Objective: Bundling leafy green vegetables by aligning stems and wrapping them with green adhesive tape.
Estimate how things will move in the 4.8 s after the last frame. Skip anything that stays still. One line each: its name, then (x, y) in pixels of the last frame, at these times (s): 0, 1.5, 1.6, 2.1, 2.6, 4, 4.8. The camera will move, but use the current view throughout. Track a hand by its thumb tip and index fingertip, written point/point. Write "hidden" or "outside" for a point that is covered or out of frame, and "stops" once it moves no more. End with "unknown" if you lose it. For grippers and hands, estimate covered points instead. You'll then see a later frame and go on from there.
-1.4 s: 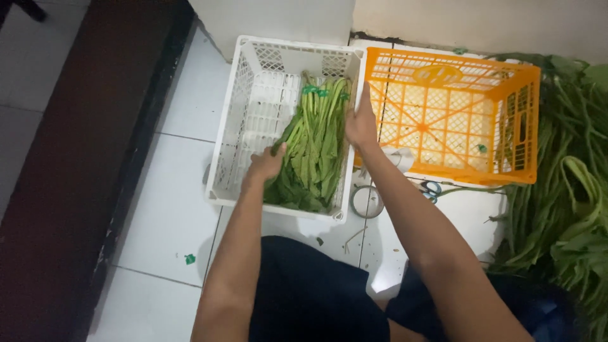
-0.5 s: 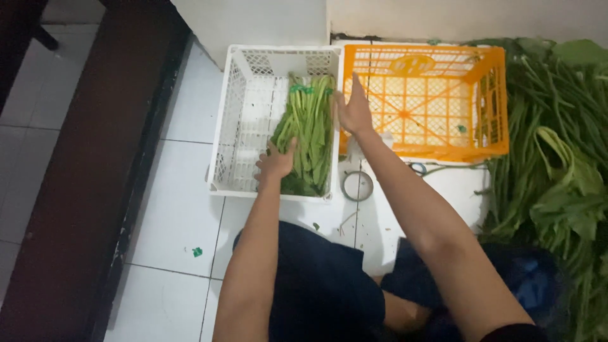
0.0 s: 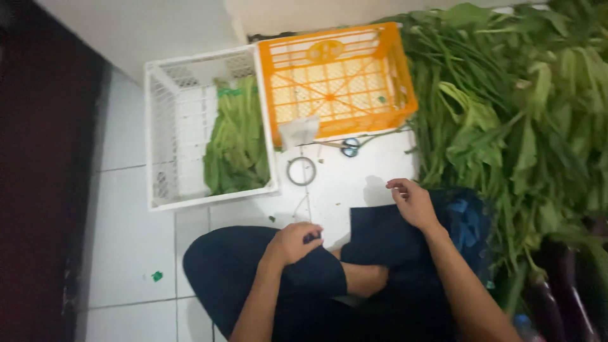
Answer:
bunch of leafy greens: hidden outside outside outside outside (357, 176) (353, 141)
left hand: (321, 241)/(319, 232) (307, 228)/(306, 219) (306, 229)/(306, 222) (304, 231)/(305, 220) (311, 230)/(311, 217) (363, 150)/(352, 119) (310, 158)/(312, 137)
right hand: (394, 192)/(389, 186) (562, 73)/(590, 63) (569, 73)/(587, 66) (572, 72)/(593, 64) outside (359, 190)/(363, 174) (420, 170)/(434, 161)

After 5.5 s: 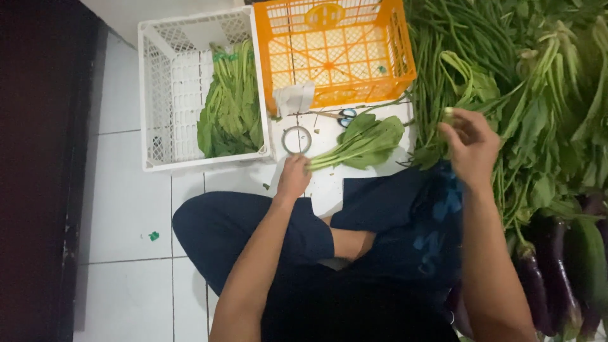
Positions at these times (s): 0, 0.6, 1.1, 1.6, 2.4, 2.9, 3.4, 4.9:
bunch of leafy greens: (359, 146) (354, 143) (352, 142) (350, 142) (350, 141) (351, 139) (350, 138) (346, 141)
right hand: (442, 127)/(453, 112) (332, 160)/(326, 157) (320, 156)/(320, 157) (324, 155)/(323, 153) (330, 156)/(326, 153) (324, 150)/(322, 153) (344, 148)/(338, 146) (344, 142)/(337, 139)

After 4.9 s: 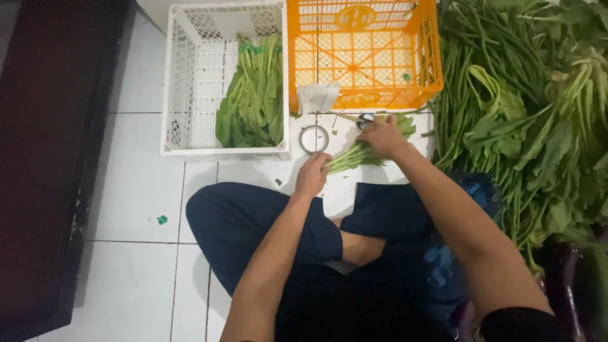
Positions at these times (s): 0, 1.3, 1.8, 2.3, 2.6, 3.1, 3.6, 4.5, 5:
bunch of leafy greens: (369, 145) (377, 146) (376, 148) (378, 149) (380, 150) (381, 148) (385, 144) stops
roll of green tape: (313, 140) (313, 140) (313, 140) (313, 140) (313, 140) (322, 131) (338, 144) (332, 149) (333, 156)
left hand: (327, 168)/(331, 160) (328, 172)/(327, 166) (327, 172)/(326, 166) (330, 175)/(328, 169) (330, 165)/(331, 160) (327, 150)/(324, 144) (337, 164)/(340, 158) (336, 167)/(338, 157) (337, 173)/(339, 161)
right hand: (366, 146)/(359, 142) (339, 169)/(337, 164) (340, 167)/(336, 165) (339, 173)/(339, 168) (340, 176)/(340, 168) (341, 176)/(342, 168) (350, 156)/(352, 129) (340, 161)/(341, 146) (339, 168)/(341, 145)

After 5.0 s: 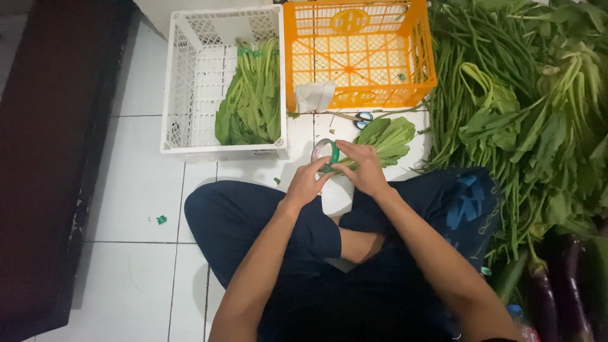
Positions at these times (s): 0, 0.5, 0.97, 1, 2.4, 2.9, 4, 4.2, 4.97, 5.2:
left hand: (330, 172)/(332, 161) (331, 176)/(334, 167) (331, 174)/(333, 166) (330, 175)/(333, 165) (330, 168)/(335, 157) (330, 167)/(335, 154) (325, 170)/(328, 161) (325, 170)/(326, 162) (327, 171)/(326, 174) (327, 171)/(329, 170)
right hand: (332, 167)/(334, 144) (335, 169)/(337, 151) (336, 168)/(336, 151) (336, 167)/(337, 150) (335, 163)/(335, 158) (334, 162)/(333, 160) (336, 161)/(335, 155) (336, 161)/(334, 154) (339, 170)/(335, 156) (339, 171)/(336, 160)

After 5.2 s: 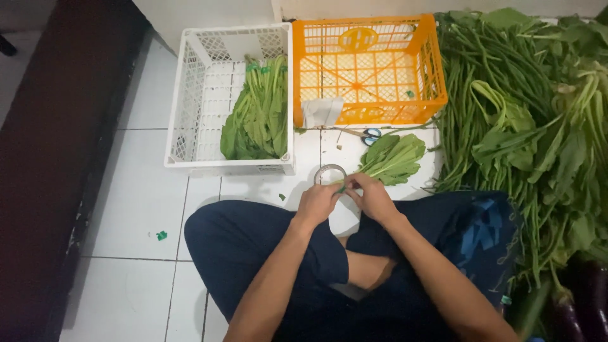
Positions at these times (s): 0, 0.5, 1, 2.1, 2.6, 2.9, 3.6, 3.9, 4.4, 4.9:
roll of green tape: (331, 180) (333, 181) (346, 182) (342, 182) (341, 185) (337, 192) (331, 197) (327, 198) (323, 199) (320, 193)
left hand: (337, 194)/(339, 193) (339, 192)/(340, 188) (347, 201)/(347, 190) (348, 199)/(351, 189) (346, 193)/(337, 161) (345, 196)/(347, 176) (341, 200)/(345, 185) (337, 202)/(341, 184) (333, 201)/(337, 188) (333, 196)/(330, 177)
right hand: (348, 193)/(345, 182) (349, 186)/(348, 182) (364, 175)/(367, 174) (370, 163)/(372, 158) (372, 161)/(371, 158) (372, 162)/(372, 157) (366, 157)/(366, 153) (359, 158)/(357, 153) (347, 153)/(347, 142) (375, 141)/(374, 136)

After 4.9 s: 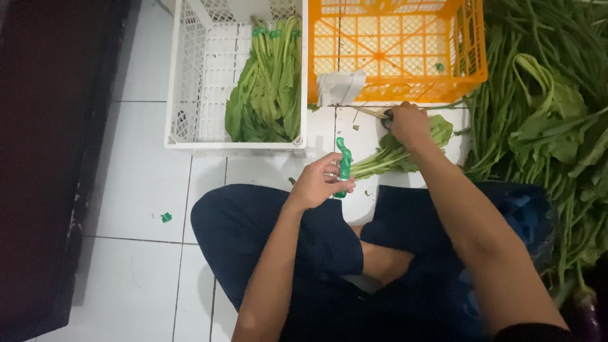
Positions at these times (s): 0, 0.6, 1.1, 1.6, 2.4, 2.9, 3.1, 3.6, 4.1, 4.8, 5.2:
bunch of leafy greens: (397, 152) (397, 152) (397, 152) (397, 152) (397, 152) (397, 152) (397, 152) (397, 152) (397, 152) (413, 163) (386, 172)
roll of green tape: (338, 181) (341, 179) (343, 181) (342, 181) (346, 177) (353, 186) (356, 189) (352, 183) (338, 136) (333, 145) (333, 145)
blue-handled scissors: (382, 116) (403, 147) (389, 178) (386, 175) (381, 124) (392, 137) stops
strip of green tape: hidden hidden hidden (346, 156) (352, 158) (361, 168) (363, 171) (389, 152) (415, 129) (362, 126) (368, 107)
left hand: (353, 185)/(349, 163) (353, 182)/(352, 160) (354, 186)/(352, 162) (353, 185)/(348, 154) (356, 191)/(356, 163) (362, 204)/(365, 177) (363, 208)/(369, 181) (354, 199)/(362, 150) (339, 152)/(353, 138) (354, 170)/(354, 152) (367, 157)/(343, 128)
right hand: (396, 122)/(395, 115) (415, 160)/(415, 149) (398, 186)/(400, 173) (396, 178)/(395, 168) (377, 123)/(375, 120) (369, 168)/(356, 147) (369, 168)/(359, 149) (411, 153)/(413, 134) (428, 142)/(439, 124) (383, 164)/(390, 119) (368, 160)/(393, 113)

